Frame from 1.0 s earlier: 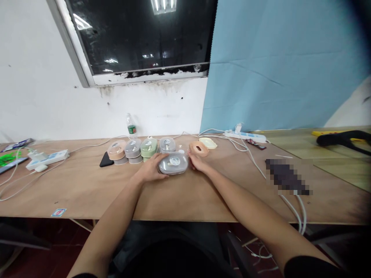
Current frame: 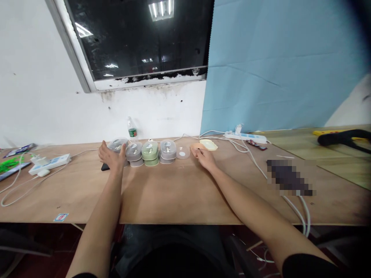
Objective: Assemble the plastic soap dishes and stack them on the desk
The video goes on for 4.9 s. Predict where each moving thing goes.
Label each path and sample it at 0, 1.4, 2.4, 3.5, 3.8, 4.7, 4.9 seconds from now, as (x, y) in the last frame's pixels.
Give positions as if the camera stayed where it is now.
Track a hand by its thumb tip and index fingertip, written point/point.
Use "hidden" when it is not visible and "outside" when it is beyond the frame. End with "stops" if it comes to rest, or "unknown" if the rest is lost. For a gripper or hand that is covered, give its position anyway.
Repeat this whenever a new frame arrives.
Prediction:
cream soap dish base tray: (209, 144) (197, 137) (176, 179) hidden hidden hidden hidden
peach soap dish body: (198, 149) (198, 149) (198, 150) (174, 176) (173, 176) stops
clear lid with sticker: (182, 152) (182, 152) (182, 152) (182, 152) (182, 152) (172, 157) (172, 160)
left hand: (125, 145)/(104, 141) (173, 170)/(171, 160) (165, 172)/(167, 172) (166, 167)/(165, 165) (165, 169)/(165, 169) (160, 160)/(161, 162) (163, 162)/(156, 173)
right hand: (195, 148)/(196, 157) (205, 144)/(207, 142) (198, 155)/(198, 154) (180, 169)/(188, 172) (181, 162)/(185, 165) (185, 154)/(186, 162) (182, 156)/(186, 167)

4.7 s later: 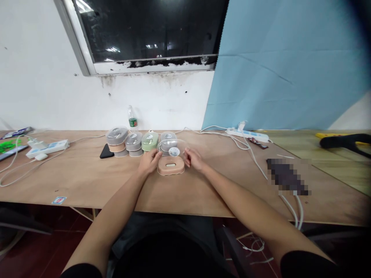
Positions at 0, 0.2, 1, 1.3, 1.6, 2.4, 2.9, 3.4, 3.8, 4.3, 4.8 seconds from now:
clear lid with sticker: (173, 149) (172, 152) (172, 161) (171, 160) (171, 160) (171, 161) (172, 160) (172, 159) (173, 160) (172, 156) (172, 160)
left hand: (161, 152)/(161, 154) (163, 154)/(156, 164) (165, 159)/(156, 169) (164, 160)/(156, 165) (165, 159)/(160, 162) (163, 158)/(158, 166) (164, 157)/(158, 166) (163, 158)/(166, 156) (169, 175)/(164, 155) (169, 174)/(165, 151) (170, 177)/(164, 156)
right hand: (186, 147)/(186, 155) (183, 149)/(186, 160) (179, 155)/(186, 165) (179, 156)/(186, 165) (179, 155)/(185, 165) (179, 155)/(185, 164) (179, 155)/(186, 164) (179, 155)/(183, 164) (179, 154)/(182, 163) (182, 150)/(186, 161) (178, 157)/(186, 162)

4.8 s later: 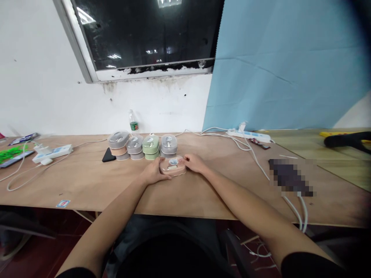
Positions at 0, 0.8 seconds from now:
peach soap dish body: (173, 167) (139, 138)
clear lid with sticker: (173, 162) (139, 133)
left hand: (171, 180)/(165, 158) (144, 144)/(132, 132)
right hand: (179, 159)/(187, 164) (184, 151)/(189, 161)

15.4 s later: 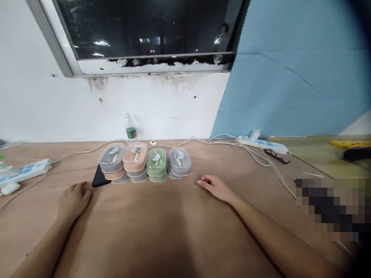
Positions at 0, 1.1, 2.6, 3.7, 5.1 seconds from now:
grey soap dish body: (180, 162) (180, 162) (199, 178) (200, 181) (227, 156)
clear lid with sticker: (180, 157) (180, 157) (198, 172) (209, 164) hidden
cream soap dish base tray: hidden hidden (200, 190) (201, 192) (200, 178)
right hand: (198, 181)/(203, 187) (193, 166)/(194, 153) (204, 188)/(202, 169) (214, 175)/(216, 174) (234, 161)/(225, 159)

